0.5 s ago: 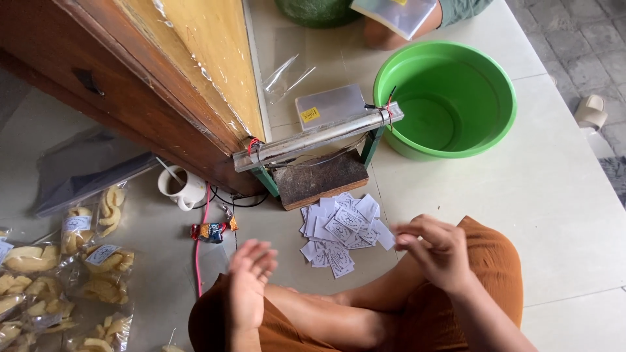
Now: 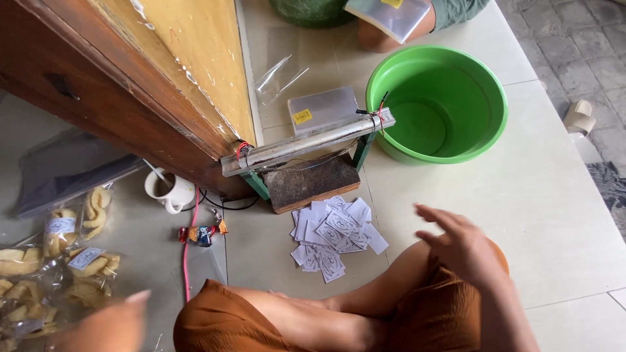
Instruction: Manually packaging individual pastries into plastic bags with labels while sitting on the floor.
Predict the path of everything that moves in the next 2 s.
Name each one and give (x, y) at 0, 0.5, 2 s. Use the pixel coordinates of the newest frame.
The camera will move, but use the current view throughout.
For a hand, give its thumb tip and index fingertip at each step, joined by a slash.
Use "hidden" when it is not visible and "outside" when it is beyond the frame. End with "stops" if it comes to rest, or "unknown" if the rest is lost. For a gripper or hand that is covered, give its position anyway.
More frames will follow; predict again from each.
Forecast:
left hand: (171, 304)/(155, 296) (210, 301)/(211, 289) (248, 226)/(240, 225)
right hand: (420, 237)/(419, 206) (388, 261)/(375, 235) (379, 262)/(379, 246)

